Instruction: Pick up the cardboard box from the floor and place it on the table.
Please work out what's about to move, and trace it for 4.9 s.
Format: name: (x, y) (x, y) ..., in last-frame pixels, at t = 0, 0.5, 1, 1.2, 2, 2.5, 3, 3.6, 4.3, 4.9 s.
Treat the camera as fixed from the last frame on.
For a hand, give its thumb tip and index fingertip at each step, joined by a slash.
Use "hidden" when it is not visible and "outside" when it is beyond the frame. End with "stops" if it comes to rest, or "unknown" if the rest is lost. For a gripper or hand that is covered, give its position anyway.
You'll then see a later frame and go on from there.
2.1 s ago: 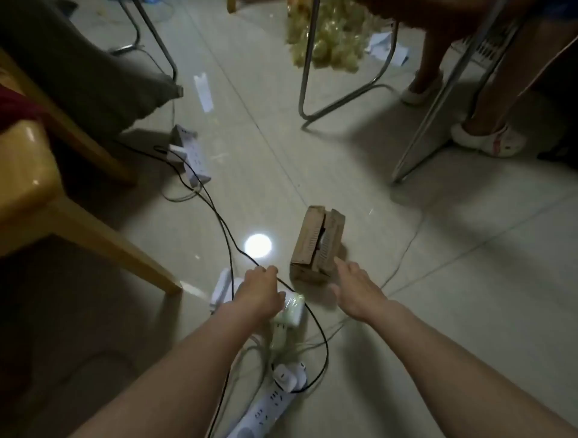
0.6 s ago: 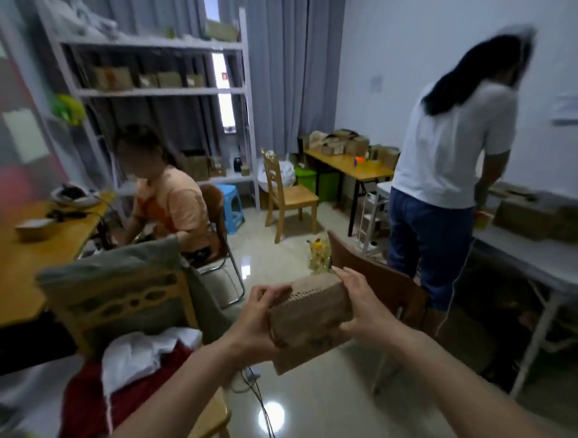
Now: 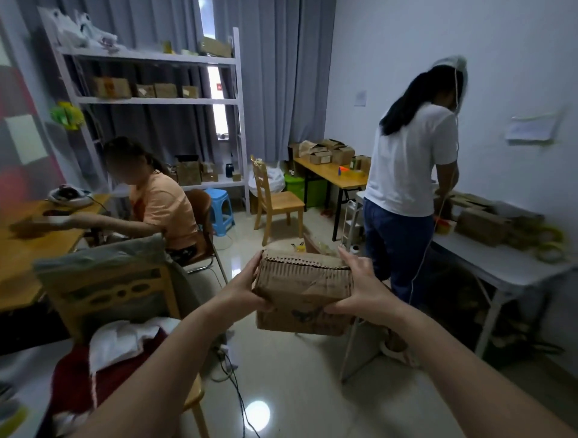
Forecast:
small brown cardboard box: (303, 292) (326, 285) (297, 217) (293, 206) (279, 181) (264, 165) (269, 153) (296, 146) (314, 141) (327, 144)
left hand: (273, 310)/(274, 252) (309, 268)/(302, 260) (280, 212)/(278, 217) (277, 203)/(277, 205) (268, 169)/(268, 185) (264, 163)/(265, 171) (268, 151)/(270, 159) (294, 143)/(295, 154) (315, 140)/(317, 148) (327, 143)/(327, 150)
right hand: (324, 310)/(335, 246) (342, 304)/(349, 263) (309, 230)/(310, 204) (301, 200)/(309, 196) (285, 179)/(283, 183) (270, 161)/(270, 167) (274, 153)/(272, 159) (300, 148)/(300, 154) (319, 144)/(319, 149) (331, 147)/(331, 153)

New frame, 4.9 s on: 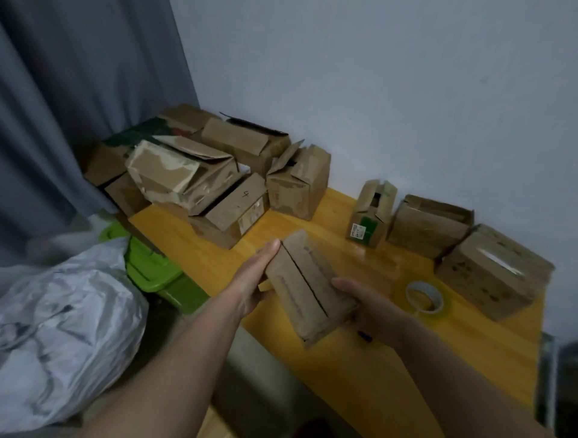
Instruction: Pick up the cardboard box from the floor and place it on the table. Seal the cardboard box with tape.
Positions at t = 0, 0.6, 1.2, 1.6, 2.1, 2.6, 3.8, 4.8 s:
small brown cardboard box: (310, 287) (297, 229) (295, 249) (301, 250) (294, 253) stops
orange and blue tape dispenser: (365, 336) (365, 336) (365, 336) (365, 336) (363, 293) (327, 243) (341, 231) (328, 218)
left hand: (283, 239)/(284, 251) (295, 225)/(274, 222) (278, 235)/(266, 246) (284, 243)/(295, 219) (298, 263)/(307, 237) (298, 249)/(305, 229) (314, 212)/(319, 214) (314, 204)/(311, 205)
right hand: (328, 282)/(319, 284) (318, 228)/(311, 237) (312, 248)/(322, 250) (333, 254)/(341, 256) (354, 297)/(363, 303) (330, 242)/(329, 246) (347, 237)/(342, 236) (323, 219)/(325, 228)

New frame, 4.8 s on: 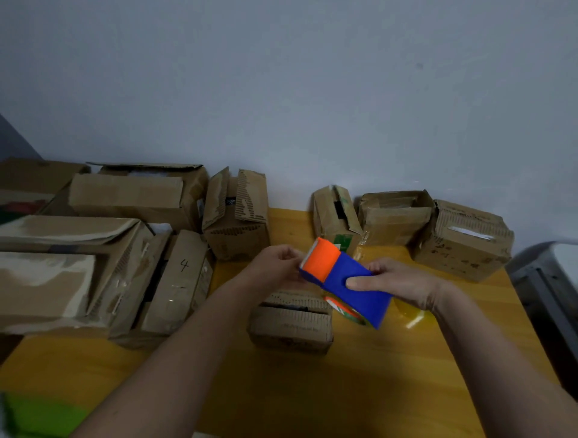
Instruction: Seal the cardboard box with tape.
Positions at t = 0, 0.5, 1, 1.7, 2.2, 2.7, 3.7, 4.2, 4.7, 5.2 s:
small brown cardboard box: (291, 321) (291, 321) (291, 321) (291, 321) (290, 330) (292, 317) (305, 308) (295, 300) (298, 304) (300, 305)
orange and blue tape dispenser: (346, 282) (335, 298) (318, 306) (292, 305) (295, 304) (352, 314) (386, 328) (374, 319) (385, 331) (397, 344)
left hand: (305, 261)/(305, 265) (267, 261)/(270, 272) (254, 285)/(257, 297) (248, 304)/(244, 297) (271, 344)/(255, 296) (257, 354)/(256, 296) (322, 326)/(295, 283) (313, 299)/(264, 273) (326, 299)/(274, 270) (329, 299)/(276, 269)
right hand: (344, 287)/(340, 291) (332, 301)/(333, 303) (295, 301)/(323, 301) (270, 302)/(303, 294) (271, 300)/(305, 295) (328, 314)/(354, 306) (369, 322)/(389, 331) (360, 314)/(377, 321) (376, 328)/(387, 339) (389, 332)/(398, 333)

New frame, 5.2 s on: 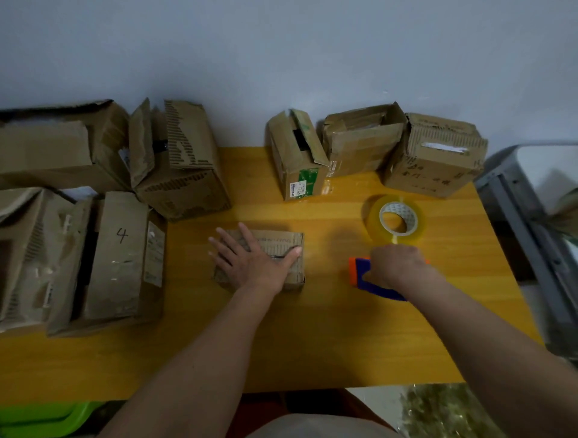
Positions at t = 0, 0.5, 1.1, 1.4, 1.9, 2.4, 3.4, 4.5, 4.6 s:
small brown cardboard box: (269, 257) (272, 254) (253, 254) (259, 261) (277, 260) (270, 255) (257, 240) (257, 252) (257, 252)
orange and blue tape dispenser: (375, 278) (349, 261) (346, 265) stops
left hand: (300, 244)/(236, 221) (272, 244)/(225, 222) (222, 253)/(226, 251) (230, 240)/(234, 245) (268, 228)/(264, 246) (306, 300)/(259, 235) (260, 285)/(269, 274) (253, 272)/(261, 248) (257, 274)/(264, 248)
right hand: (365, 268)/(375, 267) (334, 277)/(352, 267) (297, 254)/(307, 236) (300, 269)/(301, 262) (305, 264)/(321, 244) (282, 239)/(273, 214) (277, 235)/(279, 207) (335, 281)/(353, 270) (335, 283)/(350, 269)

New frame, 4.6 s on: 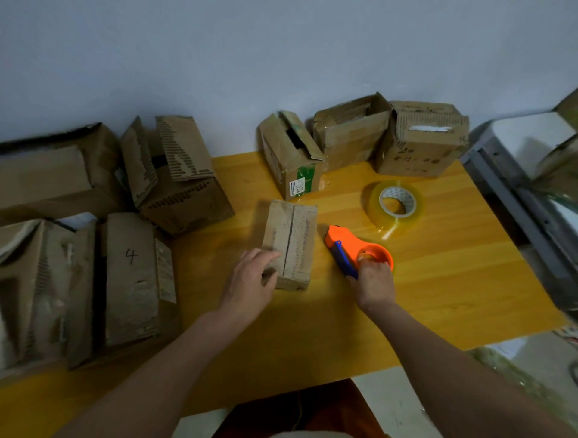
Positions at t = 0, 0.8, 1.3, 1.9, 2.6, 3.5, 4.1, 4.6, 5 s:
orange and blue tape dispenser: (357, 253) (336, 256) (315, 280) (333, 305) (333, 283) (372, 282) (387, 282) (359, 263) (379, 260)
left hand: (275, 272)/(278, 247) (292, 227)/(315, 227) (276, 249)/(280, 249) (247, 268)/(256, 266) (254, 270)/(252, 266) (264, 300)/(277, 262) (305, 271)/(304, 238) (304, 270)/(295, 233) (310, 285)/(292, 233)
right hand: (350, 272)/(361, 256) (360, 284)/(354, 281) (323, 290)/(331, 291) (326, 309)/(335, 308) (315, 277)/(342, 273) (359, 285)/(380, 284) (367, 279)/(397, 274) (356, 264)/(361, 260) (372, 273)/(378, 265)

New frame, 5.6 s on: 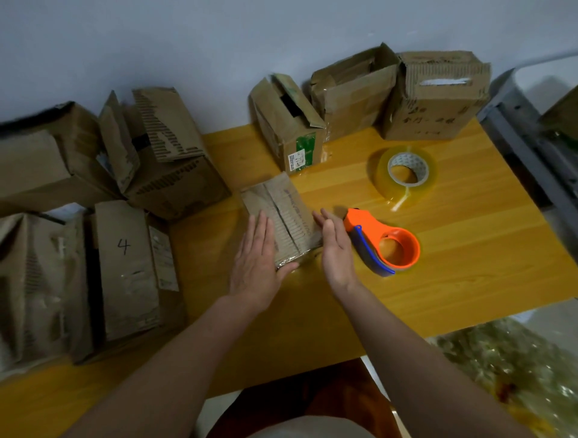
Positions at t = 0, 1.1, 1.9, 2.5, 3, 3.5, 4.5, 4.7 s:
small brown cardboard box: (282, 220) (285, 240) (275, 226) (281, 223) (274, 221) (277, 215) (308, 237) (308, 237)
orange and blue tape dispenser: (381, 242) (381, 242) (381, 242) (381, 242) (381, 242) (381, 242) (366, 199) (364, 214)
left hand: (298, 260)/(265, 213) (278, 275)/(268, 202) (294, 265)/(250, 205) (286, 275)/(255, 205) (293, 269)/(265, 190) (297, 256)/(281, 202) (315, 185)/(334, 181) (307, 195)/(323, 196)
right hand: (326, 222)/(318, 212) (320, 198)/(318, 188) (331, 205)/(305, 207) (300, 194)/(318, 173) (289, 195)/(293, 169) (316, 228)/(307, 206) (392, 218)/(380, 216) (376, 227)/(378, 225)

